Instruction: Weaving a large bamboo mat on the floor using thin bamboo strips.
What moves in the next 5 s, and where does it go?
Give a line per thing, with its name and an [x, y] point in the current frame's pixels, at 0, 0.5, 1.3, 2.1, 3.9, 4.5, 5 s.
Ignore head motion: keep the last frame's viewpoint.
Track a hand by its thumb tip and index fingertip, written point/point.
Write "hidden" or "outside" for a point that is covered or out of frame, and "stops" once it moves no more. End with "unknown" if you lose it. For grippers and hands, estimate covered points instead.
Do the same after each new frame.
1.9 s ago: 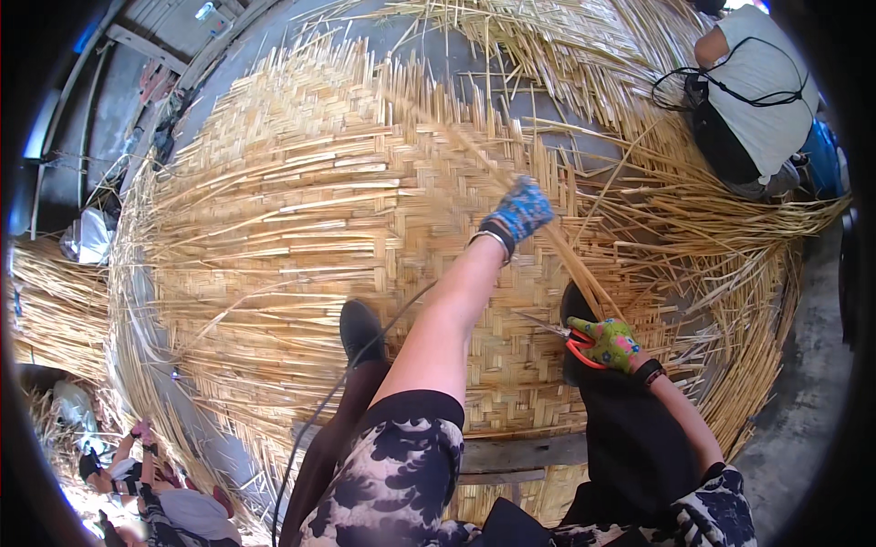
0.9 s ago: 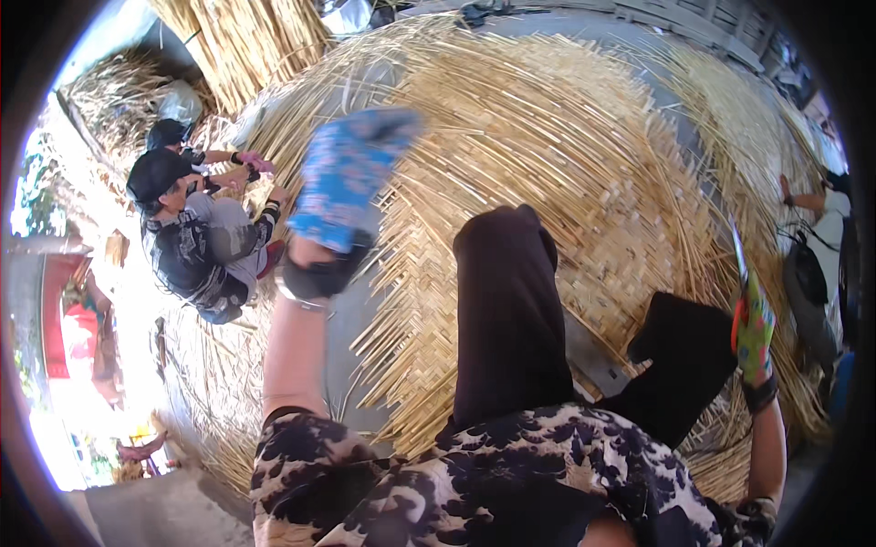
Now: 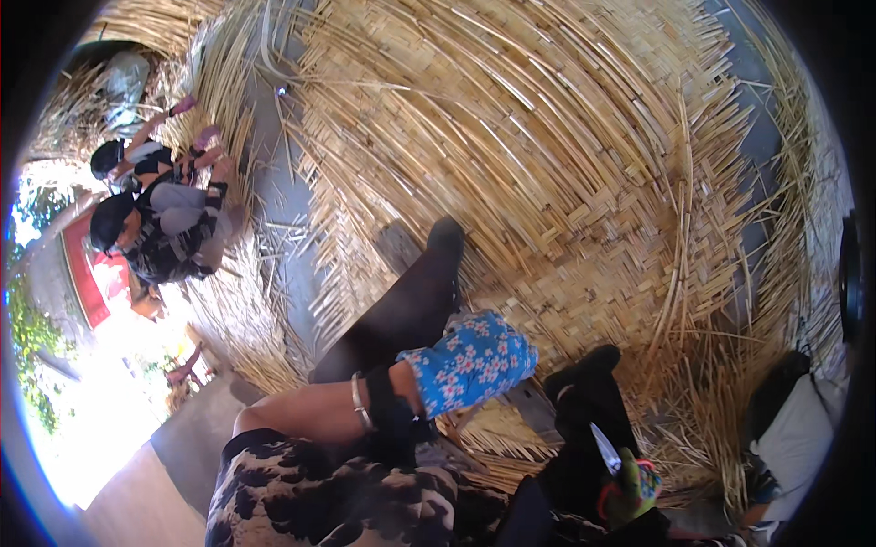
orange-handled scissors: [616, 468] [589, 442] [465, 131] outside [394, 150] [364, 98] [366, 101]
left hand: [515, 374]/[522, 363] [519, 361]/[525, 353] [257, 139]/[277, 142] [287, 167]/[292, 165] [305, 117]/[308, 117] [330, 105]/[328, 111] [309, 100]/[311, 106]
right hand: [616, 476]/[629, 453] [587, 461]/[595, 427] [488, 65]/[429, 90] outside [397, 138]/[403, 146] [359, 97]/[368, 100] [368, 95]/[379, 93]

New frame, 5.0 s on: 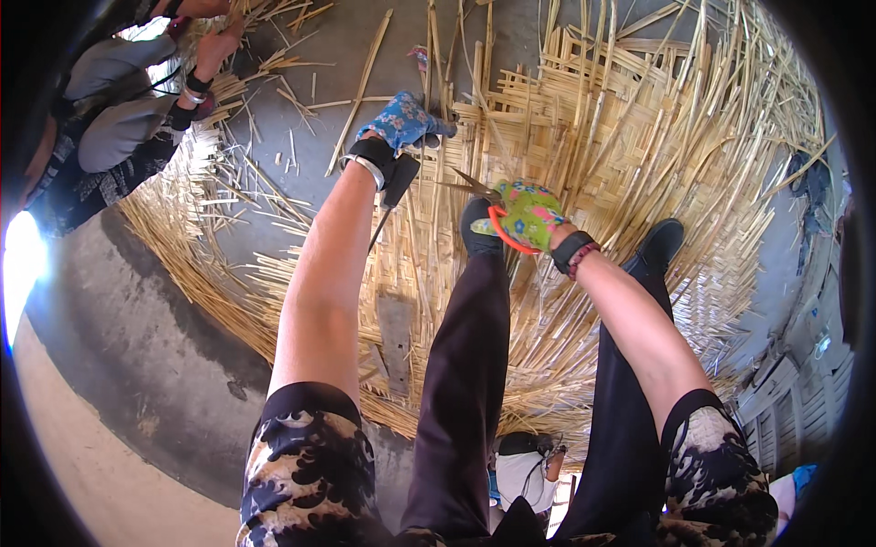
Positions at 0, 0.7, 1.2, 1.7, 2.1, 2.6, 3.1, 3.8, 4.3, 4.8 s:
orange-handled scissors: [495, 202] [526, 226] [463, 194] [459, 191] [543, 269] [581, 196] [569, 215] [483, 176] [547, 277] [603, 149]
bunch of bamboo strip offcuts: [431, 82] [439, 74] [411, 85] [428, 75] [465, 34] [511, 13] [462, 45] [454, 56] [494, 37] [564, 12]
left hand: [451, 129]/[442, 127] [456, 129]/[437, 127] [432, 137]/[421, 146] [444, 123]/[432, 129] [491, 79]/[487, 74] [539, 50]/[523, 41] [479, 86]/[469, 82] [468, 100]/[459, 101] [524, 64]/[514, 63] [598, 38]/[595, 34]
right hand: [505, 221]/[512, 207] [518, 232]/[526, 228] [499, 199]/[489, 188] [477, 193]/[468, 180] [541, 277]/[540, 267] [601, 206]/[595, 200] [573, 222]/[571, 201] [485, 188]/[491, 175] [557, 270]/[550, 269] [618, 149]/[619, 133]

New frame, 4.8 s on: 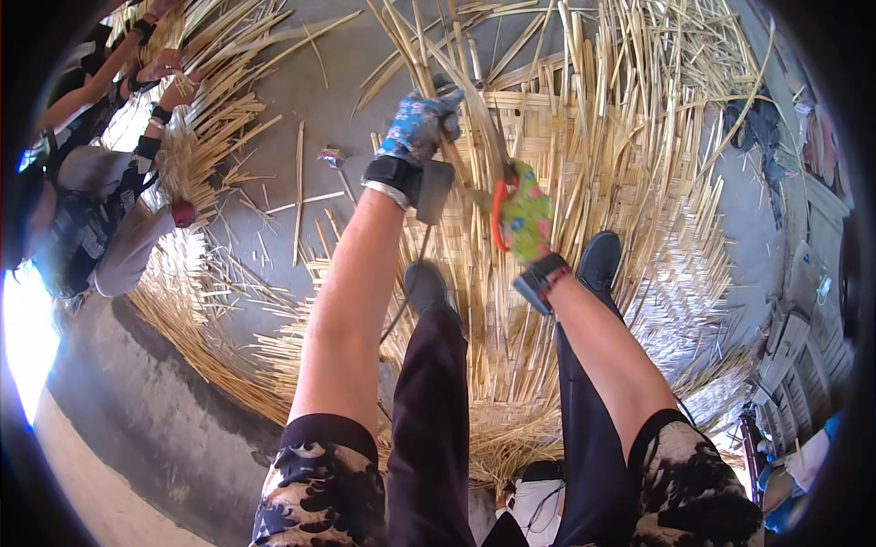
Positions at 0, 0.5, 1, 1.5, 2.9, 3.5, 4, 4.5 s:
orange-handled scissors: [501, 191] [567, 160] [525, 135] [583, 145] [552, 227] [506, 146] [506, 159] [611, 260]
bunch of bamboo strip offcuts: [427, 79] [440, 60] [465, 45] [420, 49] [456, 64] [446, 52] [442, 53] [420, 26]
left hand: [458, 93]/[458, 88] [474, 86]/[457, 87] [494, 63]/[473, 65] [448, 70]/[453, 70] [495, 90]/[485, 92] [481, 79]/[472, 88] [468, 85]/[460, 89] [466, 68]/[483, 94]
right hand: [514, 188]/[515, 170] [572, 165]/[563, 153] [536, 153]/[536, 138] [580, 150]/[578, 152] [553, 229]/[549, 220] [512, 158]/[517, 153] [517, 166]/[517, 167] [624, 254]/[616, 261]

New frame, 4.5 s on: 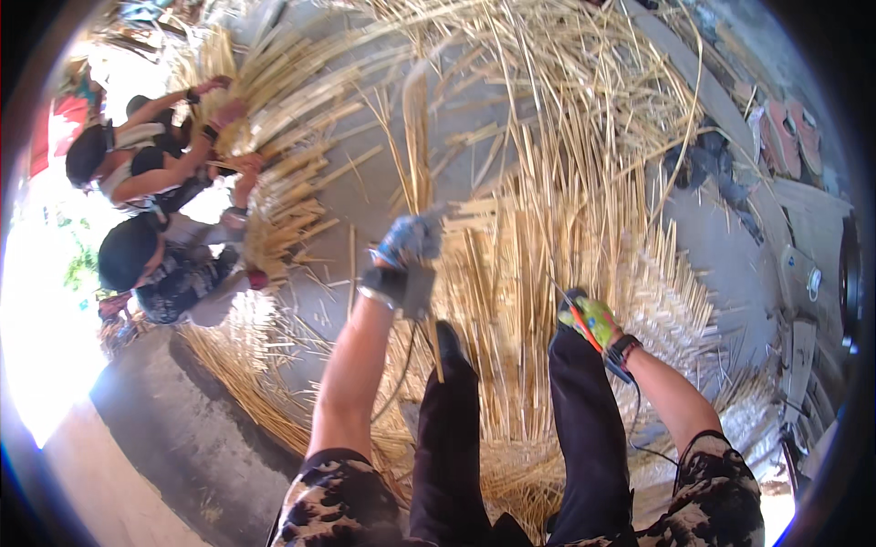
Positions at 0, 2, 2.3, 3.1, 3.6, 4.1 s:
orange-handled scissors: [572, 309] hidden [683, 443] [593, 237] [498, 243] [528, 297]
bunch of bamboo strip offcuts: [418, 185] [686, 350] [705, 318] hidden hidden hidden
small bunch of bamboo strip offcuts: hidden hidden hidden [497, 189] [475, 176] [510, 185]
left hand: [443, 208]/[455, 219] [680, 343]/[676, 343] [694, 309]/[691, 307] [498, 225]/[487, 223] [477, 199]/[477, 196] [516, 208]/[513, 207]
right hand: [581, 303]/[577, 310] [701, 508]/[694, 498] [680, 435]/[675, 434] [603, 247]/[588, 231] [501, 260]/[505, 257] [526, 295]/[524, 298]

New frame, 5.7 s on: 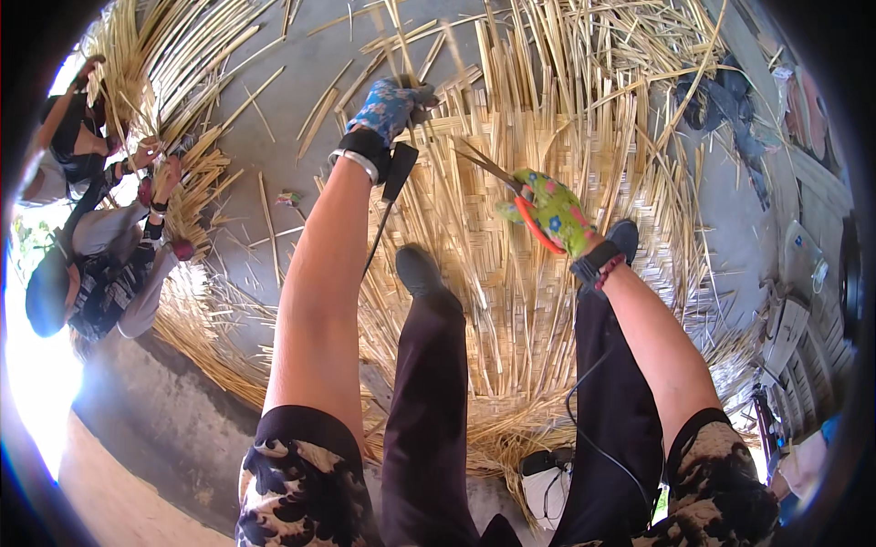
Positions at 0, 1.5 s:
orange-handled scissors: [517, 189] [625, 247]
small bunch of bamboo strip offcuts: [408, 66] [510, 107]
left hand: [429, 93]/[434, 94] [560, 156]/[562, 157]
right hand: [520, 198]/[517, 183] [621, 243]/[615, 241]

